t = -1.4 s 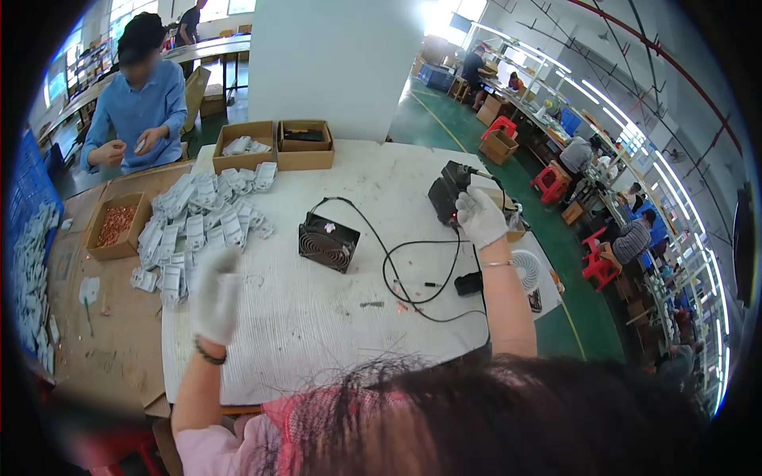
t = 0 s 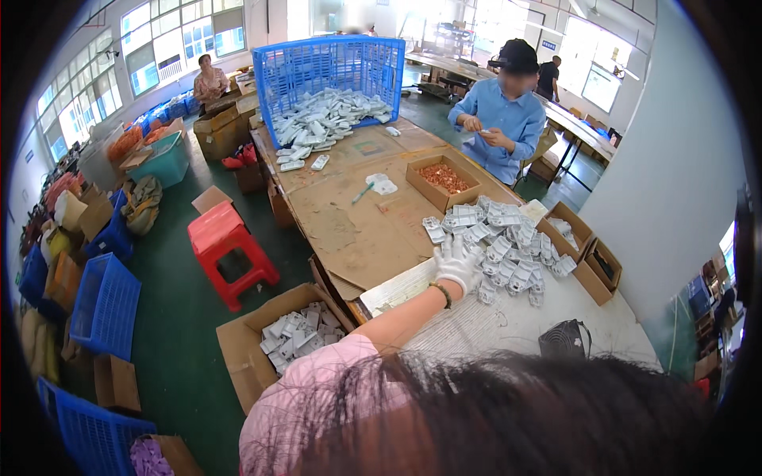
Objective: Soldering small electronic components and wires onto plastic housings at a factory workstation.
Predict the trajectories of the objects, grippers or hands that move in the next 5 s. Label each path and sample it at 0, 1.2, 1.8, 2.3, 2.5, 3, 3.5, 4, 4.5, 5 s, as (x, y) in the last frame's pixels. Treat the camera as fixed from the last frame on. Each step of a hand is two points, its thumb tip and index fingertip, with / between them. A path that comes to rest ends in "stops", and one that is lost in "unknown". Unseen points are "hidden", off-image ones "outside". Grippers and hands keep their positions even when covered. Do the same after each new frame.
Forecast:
grey plastic housing: hidden (525, 344) (528, 354) stops
left hand: (479, 275)/(476, 251) (515, 335)/(520, 326) (516, 345)/(515, 339) (517, 344)/(515, 337) (518, 344)/(516, 337) (518, 345)/(516, 338) (519, 345)/(517, 338) (523, 338)/(524, 325) (480, 278)/(471, 259) (491, 280)/(496, 269)
right hand: (563, 418)/(549, 417) (550, 385)/(544, 383) (550, 390)/(545, 392) (549, 388)/(544, 389) (547, 388)/(543, 389) (551, 390)/(547, 390) (546, 387)/(542, 388) (558, 392)/(551, 393) stops

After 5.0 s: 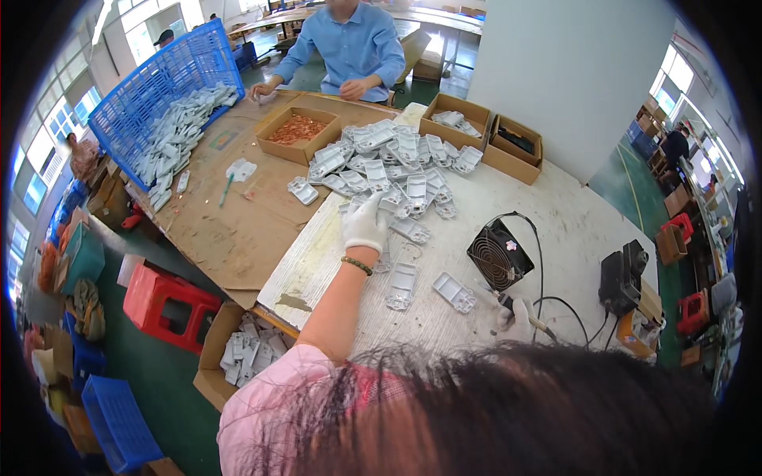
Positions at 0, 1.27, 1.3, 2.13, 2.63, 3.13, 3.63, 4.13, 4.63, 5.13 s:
left hand: (382, 214)/(383, 198) (448, 270)/(446, 240) (447, 273)/(445, 232) (599, 433)/(625, 465) unknown
right hand: (519, 300)/(512, 303) (515, 301)/(508, 302) (516, 301)/(508, 302) (520, 303)/(512, 306) (524, 290)/(517, 297) (508, 296)/(513, 287) (513, 297)/(522, 286) (518, 296)/(518, 290) (523, 295)/(513, 296) (518, 301)/(510, 301)

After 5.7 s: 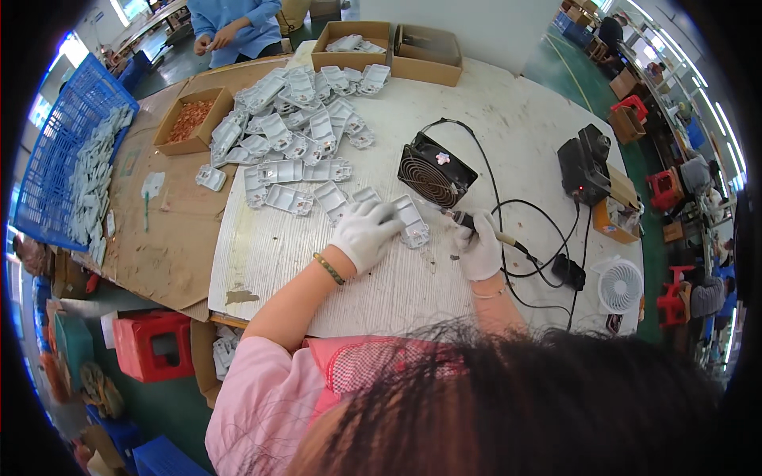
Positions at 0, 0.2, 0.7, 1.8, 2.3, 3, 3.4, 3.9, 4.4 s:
soldering iron: (481, 227) (481, 227) (481, 230) (473, 233) (468, 234) (467, 235) (467, 233) (477, 230) (471, 234)
grey plastic housing: (410, 221) (421, 241) (409, 263) stops
grey plastic housing: (370, 205) (379, 230) (389, 238) (401, 221) (399, 222) (400, 222) (400, 224) (393, 227) (393, 227)
grey plastic housing: (332, 201) (332, 201) (332, 201) (332, 201) (332, 201) (332, 201) (332, 201) (332, 201) (395, 222)
left hand: (390, 235)/(401, 223) (405, 262)/(411, 247) (369, 239)/(371, 232) (387, 233)/(384, 226) (386, 233)/(383, 227) (386, 234)/(383, 226) (385, 233)/(385, 224) (331, 196)/(333, 190) (381, 213)/(383, 211)
right hand: (476, 218)/(468, 218) (479, 217)/(469, 219) (471, 222)/(465, 220) (466, 222)/(463, 228) (461, 223)/(460, 229) (458, 226)/(456, 231) (461, 225)/(457, 228) (470, 222)/(467, 224) (464, 225)/(458, 228)

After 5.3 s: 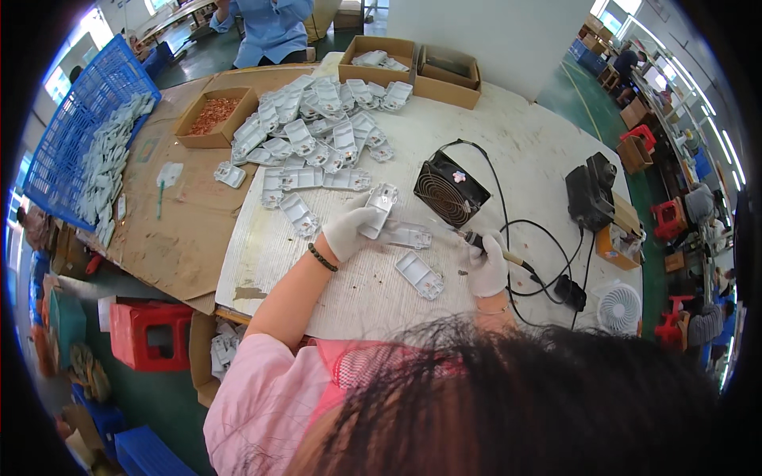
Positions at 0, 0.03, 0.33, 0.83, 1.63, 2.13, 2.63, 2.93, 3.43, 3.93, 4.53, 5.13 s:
soldering iron: (492, 248) (490, 247) (489, 246) (488, 246) (487, 246) (488, 246) (486, 245) (472, 249) (469, 251) (471, 250) (466, 252) (483, 245)
grey plastic housing: (377, 211) (375, 211) (371, 218) (370, 218) (370, 222) (371, 222) (385, 222) (402, 236) (403, 235) (405, 236) (404, 238) (395, 273)
left hand: (374, 208)/(385, 198) (374, 207)/(384, 199) (373, 207)/(379, 202) (374, 206)/(380, 202) (376, 208)/(382, 205) (376, 210)/(384, 207) (385, 219)/(388, 207) (389, 227)/(392, 221) (391, 227)/(393, 222) (391, 227)/(394, 222) (392, 229)/(394, 223) (350, 205)/(348, 192)
right hand: (482, 238)/(477, 241) (482, 238)/(476, 242) (482, 238)/(476, 241) (483, 236)/(477, 239) (484, 235)/(477, 237) (485, 235)/(478, 237) (480, 238)/(474, 239) (468, 241)/(463, 242) (461, 243)/(458, 244) (463, 243)/(459, 245) (461, 244)/(457, 246) (479, 236)/(474, 237)

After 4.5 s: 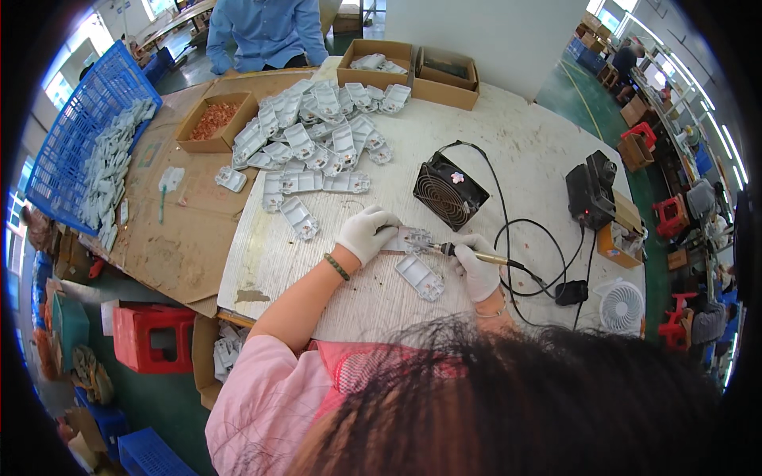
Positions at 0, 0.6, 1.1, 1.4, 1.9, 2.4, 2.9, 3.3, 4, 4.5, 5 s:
soldering iron: (468, 253) (485, 247) (484, 247) (481, 247) (470, 250) (470, 250) (468, 251) (469, 250) (473, 242) (472, 245) (479, 248)
grey plastic housing: (406, 239) (397, 274) stops
grey plastic housing: (346, 183) (354, 188) (390, 215) (398, 240) stops
left hand: (394, 231)/(396, 225) (353, 207)/(351, 194) (382, 228)/(383, 220) (384, 248)/(388, 242) (390, 246)/(391, 244) (389, 247)/(390, 245) (391, 246)/(391, 244) (392, 248)/(391, 246) (363, 158)/(362, 129) (358, 112)/(349, 87) (370, 123)/(358, 106)
right hand: (463, 245)/(459, 248) (481, 238)/(476, 239) (478, 240)/(473, 240) (475, 239)/(470, 243) (463, 242)/(460, 245) (463, 242)/(461, 246) (461, 244)/(457, 246) (463, 244)/(460, 247) (463, 230)/(456, 228) (464, 230)/(456, 228) (468, 235)/(459, 232)

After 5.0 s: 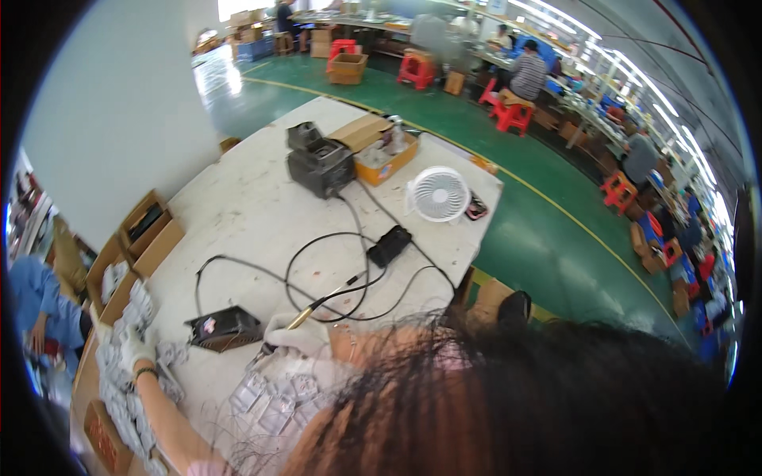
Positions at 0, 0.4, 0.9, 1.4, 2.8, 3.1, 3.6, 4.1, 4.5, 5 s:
grey plastic housing: hidden (181, 353) (181, 353) (186, 347) (245, 386) (245, 385) (246, 385) (248, 384) (248, 385) (254, 395)
left hand: (151, 333)/(134, 330) (164, 360)/(153, 359) (176, 394)/(168, 399) (190, 356)/(183, 346) (252, 400)/(242, 401) (251, 400)/(242, 400) (251, 399)/(242, 401) (252, 399)/(245, 401) (252, 400)/(246, 400) (196, 413)/(187, 403)

